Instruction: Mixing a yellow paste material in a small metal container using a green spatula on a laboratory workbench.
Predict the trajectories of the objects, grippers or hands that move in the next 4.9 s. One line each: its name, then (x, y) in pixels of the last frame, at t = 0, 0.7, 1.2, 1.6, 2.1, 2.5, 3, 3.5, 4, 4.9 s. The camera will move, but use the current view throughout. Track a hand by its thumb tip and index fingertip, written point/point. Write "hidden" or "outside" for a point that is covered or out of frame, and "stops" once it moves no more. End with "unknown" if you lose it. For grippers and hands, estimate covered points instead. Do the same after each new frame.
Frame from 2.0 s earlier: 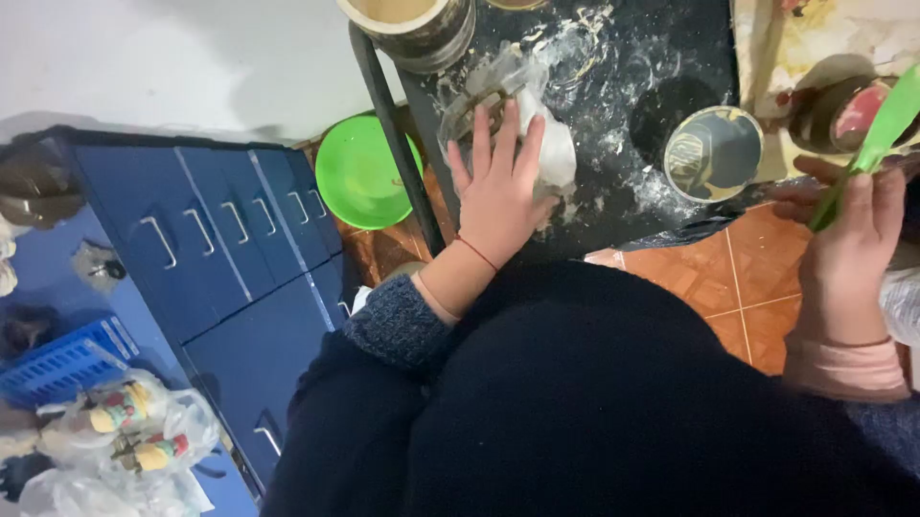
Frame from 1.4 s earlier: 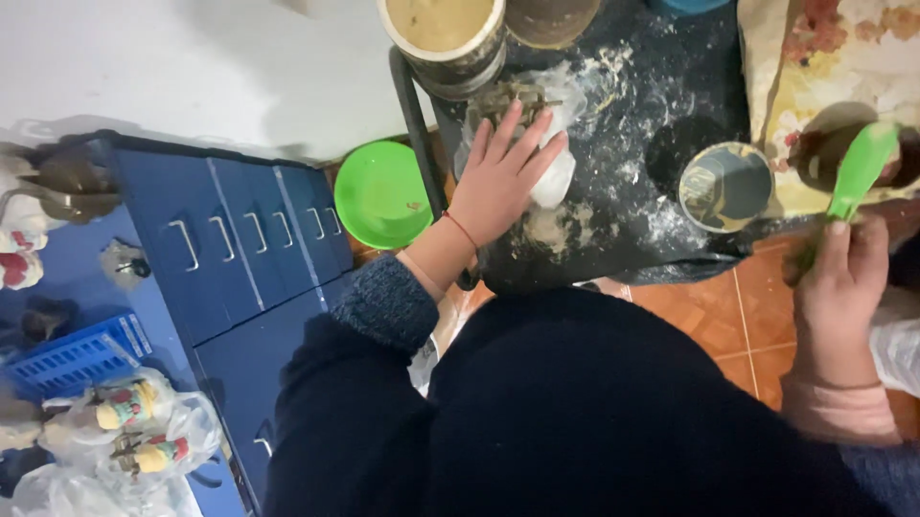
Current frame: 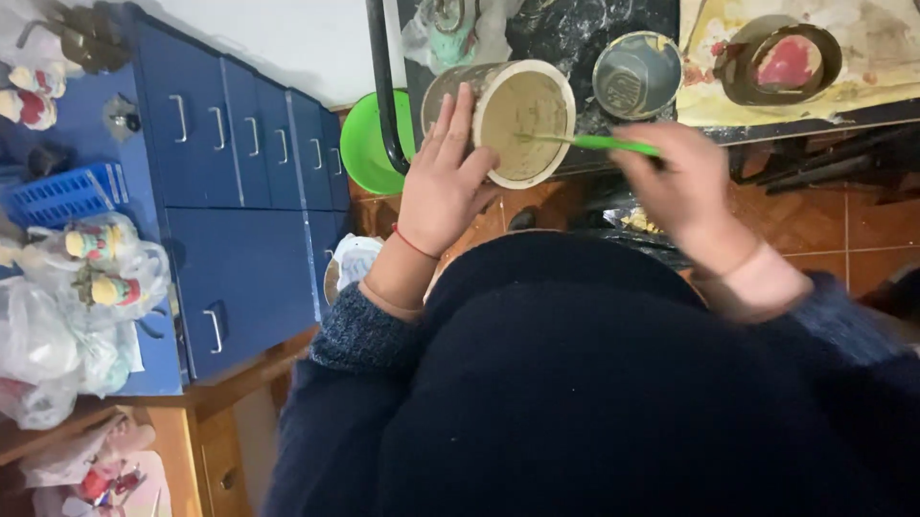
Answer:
green spatula: (592, 142) (514, 144) (543, 136) (660, 107) (671, 100) (598, 125) (524, 150) (619, 122) (657, 105) (526, 154)
brown powder canister with white rim: (500, 118) (464, 114) (466, 113) (473, 111) (477, 115) (463, 118) (462, 113) (471, 115) (477, 117) (460, 116)
left hand: (500, 191)/(487, 159) (514, 191)/(500, 158) (518, 189)/(510, 144) (520, 184)/(507, 148) (518, 188)/(505, 149) (520, 187)/(505, 159) (517, 183)/(504, 159) (524, 187)/(516, 147) (524, 188)/(511, 152) (519, 188)/(506, 164)
right hand: (612, 152)/(620, 138) (521, 148)/(522, 135) (575, 131)/(567, 133) (708, 107)/(700, 107) (695, 139)/(691, 125) (533, 135)/(517, 118) (545, 144)/(537, 149) (664, 119)/(654, 115) (687, 136)/(684, 122) (538, 155)/(532, 156)

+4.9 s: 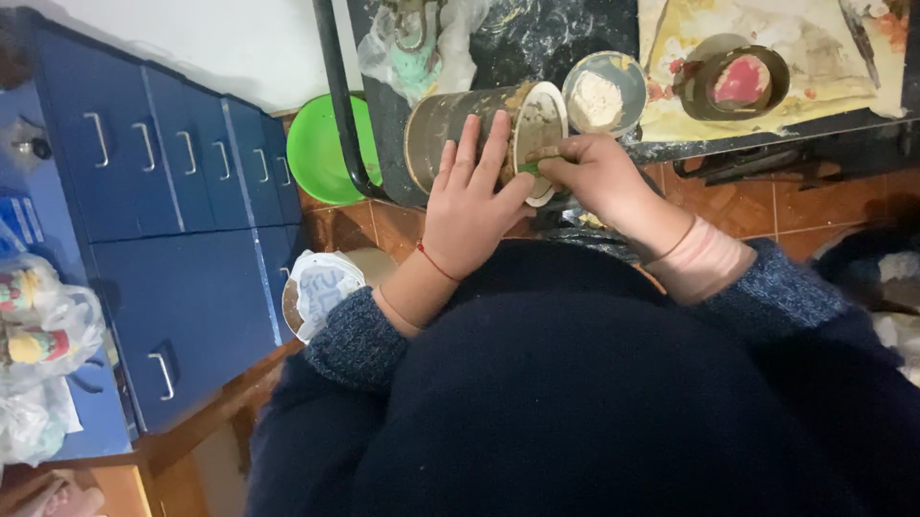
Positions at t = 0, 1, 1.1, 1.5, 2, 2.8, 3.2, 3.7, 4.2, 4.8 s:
green spatula: (529, 168) (679, 115) (659, 122) (658, 127) (570, 122) (536, 160) (656, 116) (661, 116) (672, 108) (532, 166)
right hand: (543, 169)/(535, 170) (707, 123)/(696, 115) (680, 135)/(676, 124) (680, 136)/(678, 123) (591, 127)/(576, 110) (567, 154)/(552, 153) (700, 109)/(690, 106) (681, 123)/(680, 113) (704, 109)/(706, 98) (540, 169)/(534, 151)

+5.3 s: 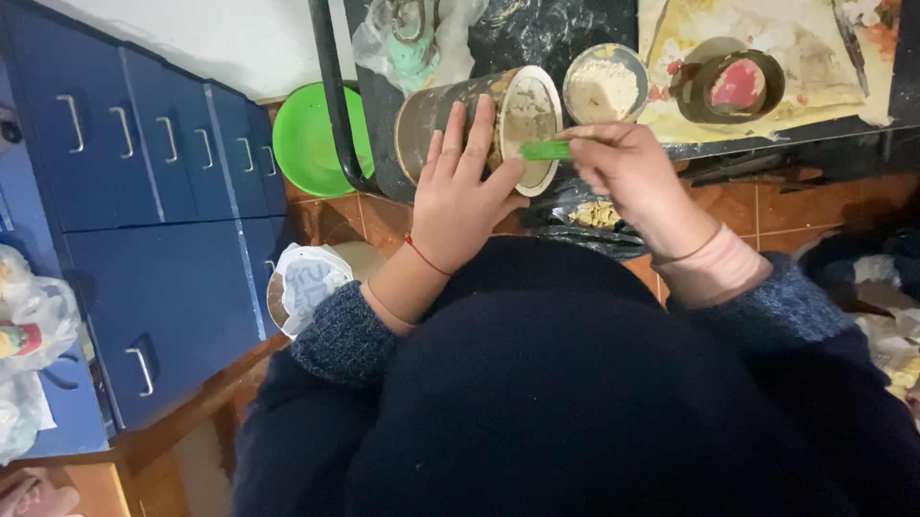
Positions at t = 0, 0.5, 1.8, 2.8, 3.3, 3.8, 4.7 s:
green spatula: (539, 151) (678, 87) (658, 92) (594, 163) stops
brown powder canister with white rim: (477, 132) (481, 128) (470, 130) outside outside outside outside
small round mixing cup: (604, 86) (604, 86) (604, 86) (604, 86) (604, 86) (604, 86) (595, 122)
purple plastic bowl: hidden hidden hidden hidden outside outside (670, 95)
left hand: (525, 201)/(511, 169) (521, 194)/(501, 161) (502, 197)/(483, 162) outside outside (527, 111)/(524, 75) (555, 159)/(543, 104)
right hand: (573, 146)/(558, 142) (718, 96)/(709, 83) (697, 40)/(673, 65) outside outside outside (677, 157)/(698, 136)

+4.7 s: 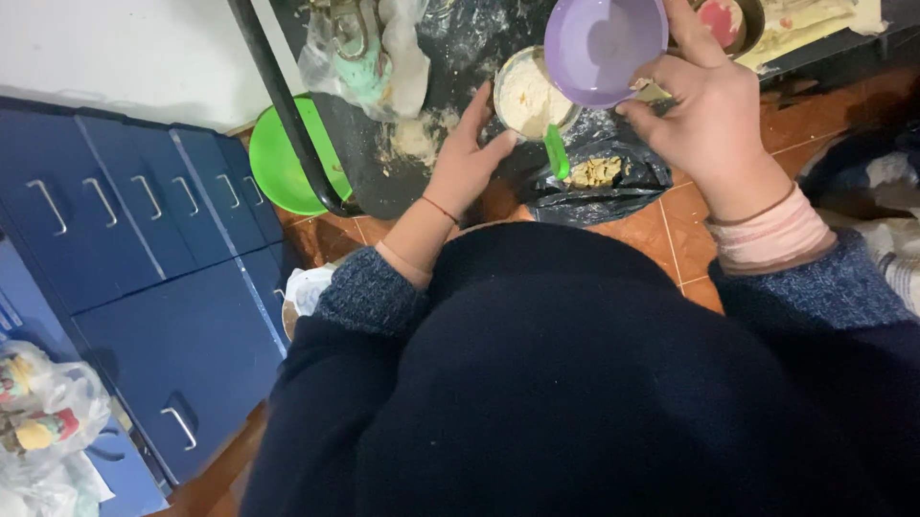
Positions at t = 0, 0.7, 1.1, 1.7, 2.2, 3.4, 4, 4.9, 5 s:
green spatula: (555, 144) (555, 144) (555, 144) (555, 144) (555, 144) (592, 103) (563, 128) (563, 73) (567, 86)
purple plastic bowl: (605, 46) (591, 44) (586, 42) outside outside hidden hidden hidden hidden
left hand: (511, 138)/(484, 83) (516, 156)/(485, 98) (513, 158)/(483, 100) (491, 157)/(463, 105) (445, 154)/(423, 117) (535, 160)/(500, 48) (537, 149)/(503, 46) (535, 140)/(505, 53) (535, 138)/(505, 53)
right hand: (630, 111)/(646, 83) (617, 106)/(632, 88) (618, 100)/(626, 83) outside outside (573, 105)/(570, 97) (544, 141)/(536, 124) (552, 89)/(550, 75) (553, 100)/(553, 88)

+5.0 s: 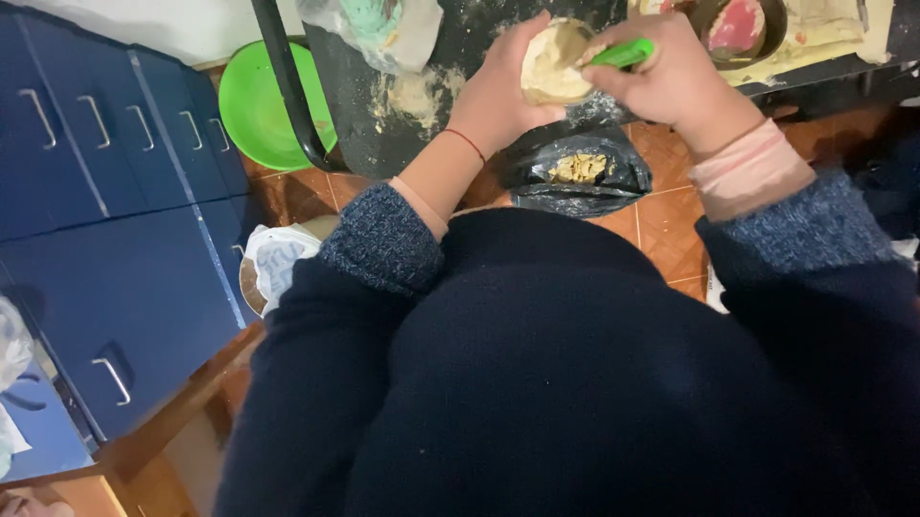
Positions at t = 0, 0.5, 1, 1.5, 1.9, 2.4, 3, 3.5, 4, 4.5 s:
green spatula: (612, 56) (609, 42) (598, 36) (578, 47) (587, 74) (566, 93) stops
small round mixing cup: (559, 62) (559, 58) (556, 60) (552, 64) (558, 57) (555, 60) (539, 56) stops
blue plastic bowl: hidden hidden hidden hidden hidden hidden hidden outside (583, 13) (574, 12)
left hand: (556, 116)/(543, 17) (556, 116)/(542, 12) (554, 113)/(542, 17) (555, 112)/(541, 20) (555, 115)/(542, 13) (543, 129)/(540, 11) (503, 166)/(473, 90) (495, 169)/(473, 94) stops
right hand: (589, 73)/(590, 60) (586, 61)/(588, 47) (580, 58)/(581, 44) (562, 68)/(555, 52) (565, 90)/(568, 75) (599, 58)/(565, 45) outside (621, 23)/outside (606, 74)/(616, 46) (601, 74)/(609, 47)

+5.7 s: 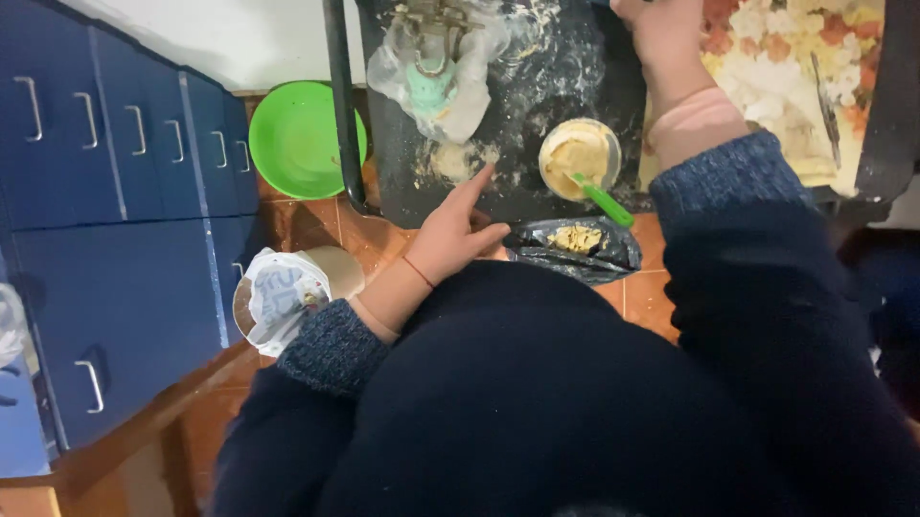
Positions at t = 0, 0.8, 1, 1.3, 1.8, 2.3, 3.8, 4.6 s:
green spatula: (601, 198) (597, 232) (624, 212) (594, 219) (583, 194) (577, 179) (608, 266) (608, 266)
small round mixing cup: (579, 159) (572, 186) (571, 189) (561, 192) (548, 189) (545, 186) (582, 231) (582, 231)
blue plastic bowl: (604, 3) hidden hidden hidden hidden hidden hidden (631, 166)
left hand: (503, 231)/(490, 163) (548, 222)/(553, 127) (547, 226)/(557, 128) (546, 226)/(556, 129) (546, 218)/(551, 127) (547, 211)/(549, 126) (507, 256)/(497, 188) (515, 261)/(516, 190)
right hand: (615, 4)/(629, 0) (571, 227)/(569, 196) (599, 201)/(600, 185) (580, 201)/(584, 186) (578, 183)/(579, 171) (575, 166)/(579, 161) (631, 60)/(641, 44) (637, 218)/(657, 200)

